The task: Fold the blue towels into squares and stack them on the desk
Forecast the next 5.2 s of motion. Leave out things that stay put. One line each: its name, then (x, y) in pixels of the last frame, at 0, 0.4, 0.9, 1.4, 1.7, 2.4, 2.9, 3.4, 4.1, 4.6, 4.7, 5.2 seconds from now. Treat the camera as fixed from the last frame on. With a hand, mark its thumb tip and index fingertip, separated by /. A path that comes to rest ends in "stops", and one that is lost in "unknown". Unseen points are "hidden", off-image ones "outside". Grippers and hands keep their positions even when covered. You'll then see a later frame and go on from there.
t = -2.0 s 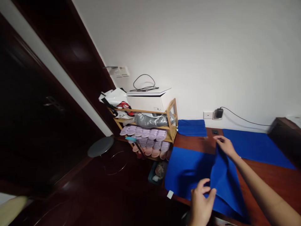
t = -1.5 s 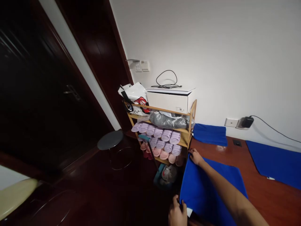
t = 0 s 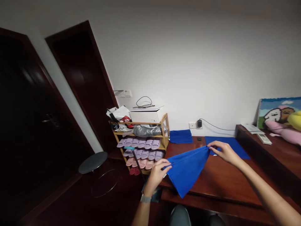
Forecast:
blue towel: (187, 168) (202, 188) (202, 174) (210, 167) (209, 163) (193, 172) (192, 173) (191, 168) stops
left hand: (171, 166)/(172, 165) (174, 160)/(173, 158) (176, 160)/(176, 157) (183, 152)/(182, 152) (179, 154)/(178, 156) (177, 148)/(178, 148) (184, 160)/(184, 154) (184, 163)/(184, 158) (189, 155)/(188, 150) (180, 155)/(180, 150) (176, 155)/(176, 150) (176, 155)/(176, 151)
right hand: (210, 147)/(207, 147) (232, 157)/(229, 154) (234, 161)/(230, 158) (239, 155)/(237, 157) (242, 156)/(242, 157) (201, 147)/(200, 146) (196, 169)/(197, 162) (199, 162)/(201, 157) (201, 157)/(203, 153) stops

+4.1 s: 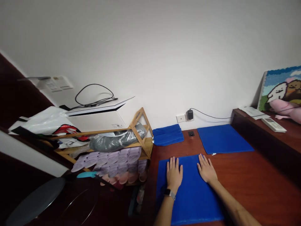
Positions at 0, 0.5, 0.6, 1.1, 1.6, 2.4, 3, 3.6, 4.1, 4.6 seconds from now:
left hand: (182, 166)/(180, 157) (170, 165)/(169, 158) (165, 166)/(164, 159) (164, 167)/(163, 160) (189, 166)/(187, 157) (169, 168)/(166, 160) (175, 187)/(171, 175) (171, 191)/(170, 178) (182, 203)/(179, 188) (165, 213)/(163, 196)
right hand: (198, 163)/(199, 155) (198, 164)/(200, 156) (198, 164)/(200, 156) (199, 164)/(199, 156) (200, 164)/(200, 156) (201, 174)/(202, 164) (201, 173)/(203, 164) (207, 195)/(207, 181) (208, 195)/(208, 181) (210, 197)/(209, 183)

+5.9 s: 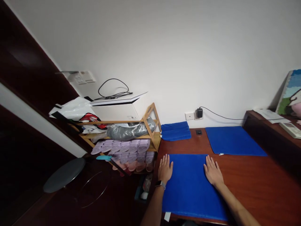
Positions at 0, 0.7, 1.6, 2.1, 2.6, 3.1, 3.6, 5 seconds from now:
blue towel: (190, 185) (190, 185) (190, 185) (190, 185) (190, 185) (190, 185) (190, 185) (210, 219)
left hand: (171, 162)/(169, 155) (180, 164)/(178, 157) (201, 162)/(200, 154) (168, 163)/(166, 155) (192, 167)/(191, 157) (169, 177)/(167, 167) (178, 178)/(177, 166) outside
right hand: (205, 164)/(207, 156) (205, 165)/(207, 157) (204, 163)/(205, 155) (203, 163)/(205, 155) (204, 164)/(205, 156) (204, 164)/(206, 156) (209, 182)/(210, 171) outside/(252, 224)

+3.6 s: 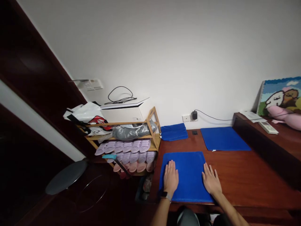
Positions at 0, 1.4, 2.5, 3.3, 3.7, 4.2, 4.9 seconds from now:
blue towel: (186, 176) (200, 190) outside (224, 120) (222, 135) (225, 139) (225, 140)
left hand: (176, 170)/(176, 161) (166, 204)/(168, 205) (213, 220)/(218, 218) (205, 125)/(207, 125) (208, 147)/(211, 147) (212, 153)/(213, 152) (198, 132)/(198, 129)
right hand: (203, 172)/(204, 164) (246, 206)/(232, 195) outside (252, 124)/(248, 122) (245, 146)/(243, 145) (249, 152)/(247, 150) (247, 155)/(245, 150)

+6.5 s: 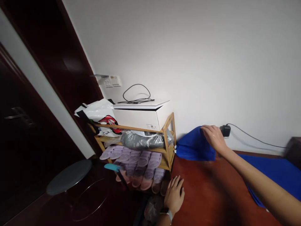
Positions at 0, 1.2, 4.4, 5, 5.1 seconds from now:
blue towel: (197, 143) hidden outside outside outside

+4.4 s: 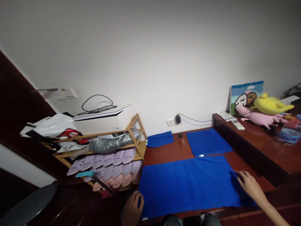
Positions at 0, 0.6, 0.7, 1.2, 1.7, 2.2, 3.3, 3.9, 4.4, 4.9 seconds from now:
blue towel: (188, 185) (187, 177) stops
left hand: (142, 196)/(143, 195) (152, 177)/(152, 170) (152, 177)/(153, 169) (153, 174)/(153, 167) (152, 171)/(151, 164) (161, 167)/(161, 160) (154, 169)/(153, 162) (154, 168)/(153, 161) (154, 168)/(153, 161) (166, 182)/(166, 172)
right hand: (236, 175)/(232, 173) (199, 147)/(201, 143) (199, 147)/(201, 142) (219, 163)/(218, 157) (218, 159)/(218, 153) (181, 163)/(181, 156) (212, 156)/(215, 151) (202, 160)/(203, 154) (215, 157)/(216, 149) (173, 178)/(173, 168)

